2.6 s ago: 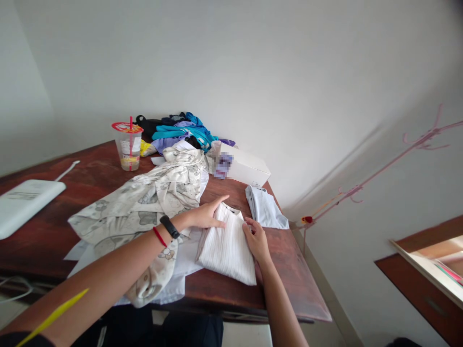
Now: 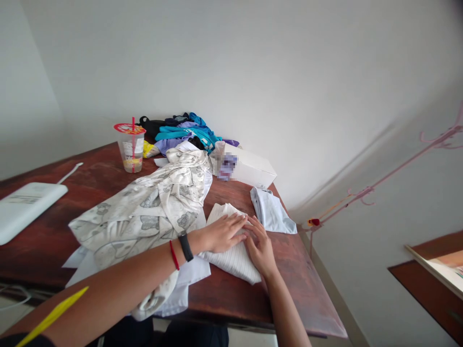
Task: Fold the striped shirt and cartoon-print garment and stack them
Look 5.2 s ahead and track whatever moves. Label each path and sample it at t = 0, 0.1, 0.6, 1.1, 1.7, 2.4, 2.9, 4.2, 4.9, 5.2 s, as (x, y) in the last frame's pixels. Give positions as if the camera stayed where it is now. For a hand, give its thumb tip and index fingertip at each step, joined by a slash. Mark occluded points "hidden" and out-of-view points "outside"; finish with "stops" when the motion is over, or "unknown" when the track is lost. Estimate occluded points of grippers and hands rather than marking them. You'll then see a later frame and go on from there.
white striped shirt: (231, 251) (231, 250) (231, 249) (232, 248) (231, 246) (230, 245) (231, 244) (236, 247) (238, 237) (260, 220)
left hand: (247, 237)/(251, 221) (244, 237)/(247, 220) (238, 234)/(240, 219) (236, 230)/(237, 217) (232, 222)/(233, 212) (222, 219)/(228, 209) (229, 219)/(216, 195) (242, 227)/(240, 221) (239, 213)/(241, 217) (232, 202)/(234, 208)
right hand: (245, 233)/(241, 224) (241, 235)/(238, 220) (236, 237)/(236, 222) (238, 235)/(236, 224) (238, 235)/(234, 222) (236, 235)/(233, 224) (242, 229)/(242, 222) (252, 226)/(264, 215) (255, 229)/(249, 223) (274, 212)/(271, 210)

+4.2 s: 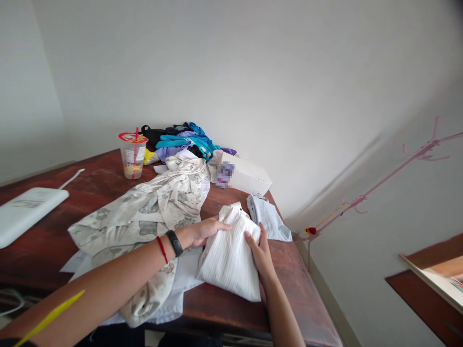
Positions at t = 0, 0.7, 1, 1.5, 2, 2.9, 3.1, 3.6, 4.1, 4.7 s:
white striped shirt: (231, 254) (233, 243) (255, 227) (273, 204) (273, 215) stops
left hand: (237, 233)/(236, 227) (234, 219)/(237, 223) (229, 209)/(231, 215) (221, 208)/(226, 215) (225, 210)/(228, 218) (239, 235)/(241, 222) (239, 243)/(246, 228) (231, 235)/(238, 222) (229, 228)/(234, 227) (229, 228)/(230, 229)
right hand: (248, 233)/(259, 222) (250, 235)/(244, 230) (268, 219)/(266, 217) (280, 202)/(280, 203) (278, 201)/(278, 200) (231, 216)/(220, 210) (229, 225)/(217, 214) (244, 210)/(229, 204) (241, 211)/(225, 205) (235, 218)/(222, 208)

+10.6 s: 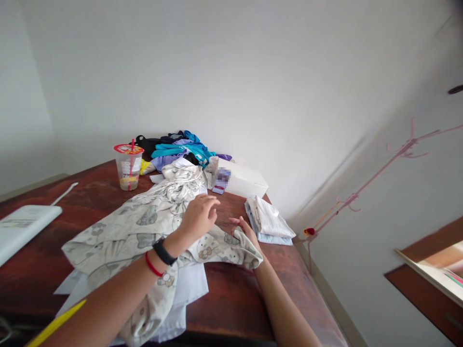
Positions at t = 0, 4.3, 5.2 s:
cream cartoon-print garment: (156, 227) (210, 252) (220, 256)
left hand: (216, 213)/(225, 210) (198, 218)/(187, 224) (201, 223)/(196, 226)

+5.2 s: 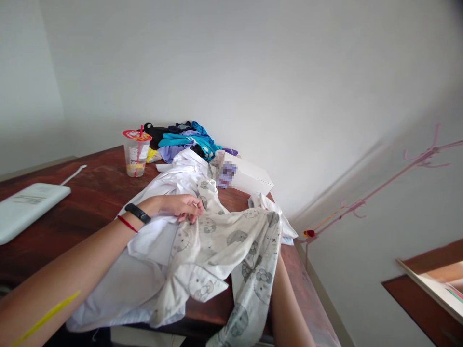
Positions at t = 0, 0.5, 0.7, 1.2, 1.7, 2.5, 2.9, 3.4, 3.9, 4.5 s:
cream cartoon-print garment: (223, 249) (225, 252) (222, 249) (217, 251) (216, 251) (228, 238) (232, 237) (232, 236) (231, 241) (230, 240)
left hand: (205, 215)/(200, 217) (189, 264)/(203, 247) (190, 262)/(201, 246) (192, 258)/(198, 243) (201, 249)/(200, 243) (220, 211)/(219, 211) (218, 211)/(219, 205) (214, 215)/(215, 204) (214, 221)/(207, 223) (214, 222)/(209, 224)
right hand: (262, 212)/(262, 207) (280, 216)/(282, 211) (275, 214)/(281, 209) (231, 301)/(228, 257) (232, 283)/(221, 271) unknown

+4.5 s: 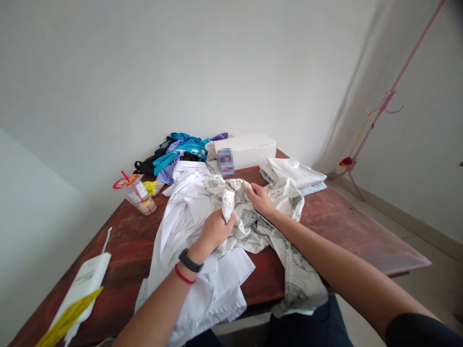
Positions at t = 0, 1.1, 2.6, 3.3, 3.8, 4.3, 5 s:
left hand: (233, 215)/(231, 218) (220, 196)/(224, 195) (210, 192)/(221, 190) (210, 192)/(224, 192) stops
right hand: (244, 186)/(251, 196) (259, 176)/(256, 181) (253, 178)/(251, 182) (250, 179)/(249, 186) (248, 182)/(246, 191) stops

